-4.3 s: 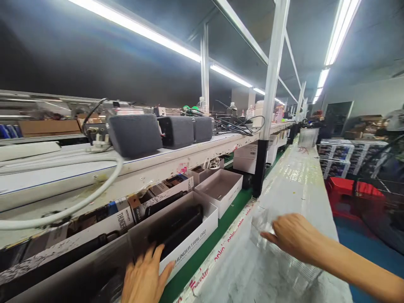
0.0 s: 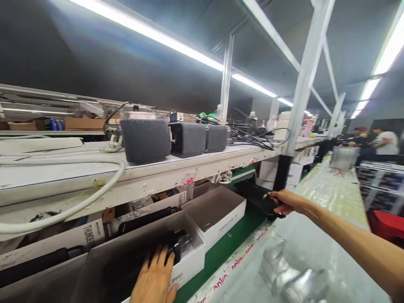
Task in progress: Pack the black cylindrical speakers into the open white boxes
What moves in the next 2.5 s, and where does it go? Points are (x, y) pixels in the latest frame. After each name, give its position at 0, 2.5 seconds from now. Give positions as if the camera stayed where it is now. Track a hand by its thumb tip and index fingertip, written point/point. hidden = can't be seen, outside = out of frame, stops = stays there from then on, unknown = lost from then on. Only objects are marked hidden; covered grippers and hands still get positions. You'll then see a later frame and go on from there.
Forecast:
black cylindrical speaker: (259, 199) (205, 217)
left hand: (173, 283)/(174, 254) (197, 239)/(190, 223)
right hand: (266, 192)/(273, 199) (217, 211)/(211, 200)

